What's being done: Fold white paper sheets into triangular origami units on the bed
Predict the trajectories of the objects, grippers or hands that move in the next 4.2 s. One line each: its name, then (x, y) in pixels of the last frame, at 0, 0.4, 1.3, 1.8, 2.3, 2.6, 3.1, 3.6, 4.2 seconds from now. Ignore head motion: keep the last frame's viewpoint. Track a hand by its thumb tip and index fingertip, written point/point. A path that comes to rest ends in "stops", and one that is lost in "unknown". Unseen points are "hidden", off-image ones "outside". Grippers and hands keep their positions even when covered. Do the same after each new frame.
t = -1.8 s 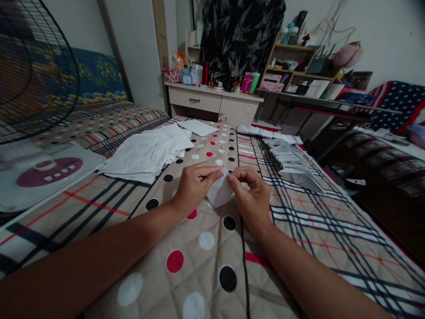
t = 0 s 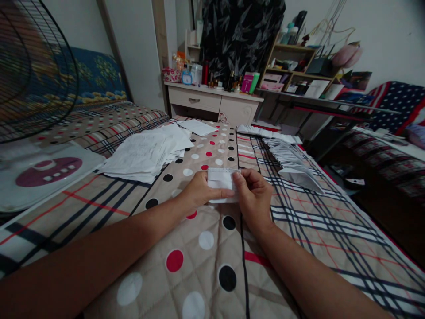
white folded paper: (222, 184) (221, 191) (218, 204) (215, 193) (215, 178) (218, 195) (215, 188) (217, 185) (216, 185)
left hand: (234, 193)/(230, 182) (229, 174)/(222, 180) (226, 181)/(207, 191) (218, 165)/(210, 182) (210, 156)/(203, 175) (223, 169)/(214, 185) (219, 168)/(215, 178) (222, 170)/(225, 171) (215, 181)/(222, 168)
right hand: (236, 173)/(235, 180) (234, 175)/(233, 180) (227, 176)/(229, 191) (220, 179)/(222, 188) (215, 180)/(218, 194) (218, 182)/(220, 187) (223, 181)/(220, 184) (226, 185)/(227, 176) (225, 185)/(228, 178)

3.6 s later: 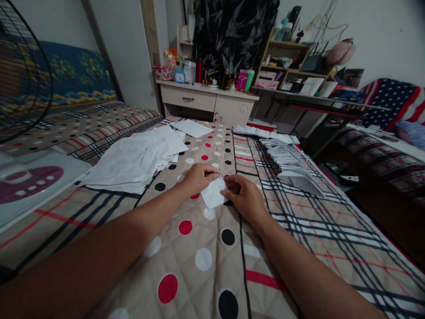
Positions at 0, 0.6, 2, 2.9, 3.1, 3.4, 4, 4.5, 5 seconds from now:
left hand: (218, 176)/(222, 176) (212, 188)/(218, 174) (210, 192)/(219, 176) (212, 197)/(209, 188) (205, 194)/(208, 189) (203, 190)/(206, 186) (205, 195)/(208, 197) (202, 195)/(209, 200) (206, 192)/(208, 191)
right hand: (223, 192)/(224, 182) (222, 192)/(225, 184) (223, 194)/(220, 176) (220, 195)/(224, 193) (221, 197)/(222, 193) (223, 197)/(220, 188) (226, 197)/(216, 202) (224, 197)/(213, 204) (223, 195)/(217, 193)

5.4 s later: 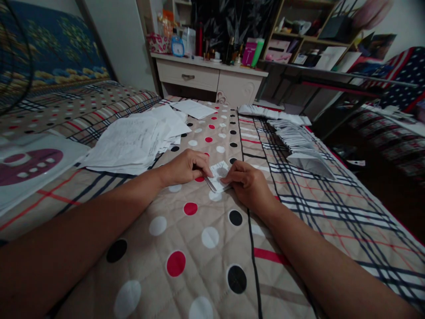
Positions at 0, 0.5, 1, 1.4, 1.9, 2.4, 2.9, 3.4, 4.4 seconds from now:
white folded paper: (218, 176) (218, 178) (218, 178) (216, 174) (224, 166) (228, 167) (231, 168) (226, 164) (220, 163)
left hand: (205, 173)/(212, 180) (206, 175)/(211, 181) (214, 180)/(210, 179) (215, 185)/(210, 176) (224, 171)/(216, 169) (230, 176)/(213, 173) (225, 169)/(222, 174) (219, 157)/(213, 163) (204, 138)/(217, 161)
right hand: (231, 178)/(221, 184) (227, 180)/(221, 188) (223, 185)/(222, 192) (224, 187)/(222, 193) (230, 168)/(231, 168) (229, 173)/(234, 177) (234, 170)/(237, 174) (234, 165)/(234, 178) (230, 169)/(230, 186)

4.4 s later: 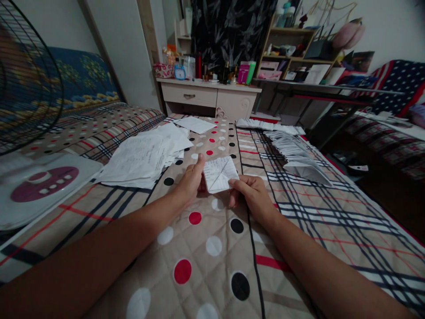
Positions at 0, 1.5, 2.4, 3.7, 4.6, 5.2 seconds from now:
white folded paper: (220, 175) (225, 179) (224, 188) (226, 192) (226, 186) (223, 181)
left hand: (205, 153)/(218, 172) (224, 179)/(220, 170) (219, 180)/(223, 182) (220, 187)/(223, 195) (224, 191)/(224, 174) (220, 181)/(222, 182)
right hand: (229, 179)/(230, 195) (229, 178)/(233, 178) (235, 182)/(230, 183) (240, 189)/(231, 196) (230, 189)/(233, 186) (231, 183)/(229, 183)

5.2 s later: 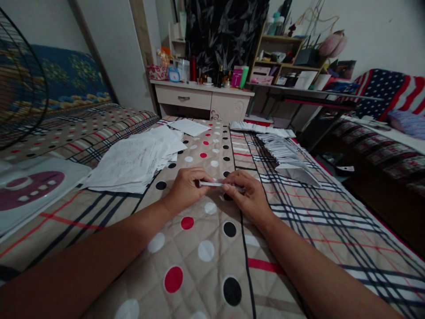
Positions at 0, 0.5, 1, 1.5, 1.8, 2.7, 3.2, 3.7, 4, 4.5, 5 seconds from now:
white folded paper: (216, 184) (214, 186) (216, 184) (220, 185) (220, 184) (219, 187) (222, 180) (219, 185) (218, 187) (221, 186) (224, 187)
left hand: (213, 184)/(215, 185) (217, 187)/(218, 186) (219, 187)/(216, 182) (223, 179)/(220, 177) (222, 178)/(219, 178) (222, 182)/(218, 182) (218, 176)/(214, 175) (221, 182)/(221, 182) (216, 180)/(217, 180) (217, 177)/(210, 181) (220, 182)/(205, 187)
right hand: (223, 186)/(222, 186) (221, 187)/(219, 189) (225, 187)/(224, 190) (227, 185)/(226, 191) (227, 185)/(226, 191) (224, 186)/(223, 190) (227, 179)/(224, 180) (223, 183)/(223, 187) (225, 181)/(223, 182) (231, 177)/(229, 179) (232, 176)/(231, 181)

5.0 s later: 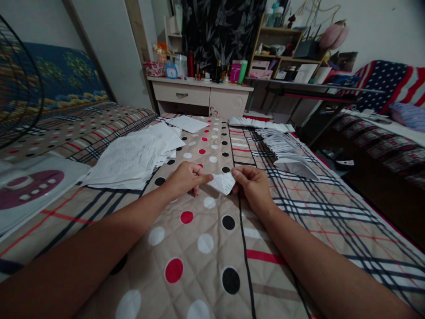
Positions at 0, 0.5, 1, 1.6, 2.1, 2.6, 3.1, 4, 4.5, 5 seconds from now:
white folded paper: (223, 182) (221, 178) (220, 176) (213, 183) (221, 171) (219, 170) (219, 170) (213, 186) (225, 187) (226, 188)
left hand: (218, 176)/(204, 182) (205, 165)/(204, 169) (216, 174)/(217, 175) (214, 171)/(209, 182) (201, 158)/(187, 175) (220, 177)/(222, 162) (217, 178)/(221, 161) (213, 179)/(216, 183) (227, 204)/(230, 176) (225, 200)/(226, 187)
right hand: (231, 171)/(230, 176) (232, 170)/(232, 170) (226, 172)/(226, 174) (214, 185)/(222, 197) (227, 175)/(237, 187) (227, 172)/(232, 184) (226, 173)/(229, 184) (219, 180)/(220, 185) (228, 180)/(226, 181) (227, 180)/(227, 186)

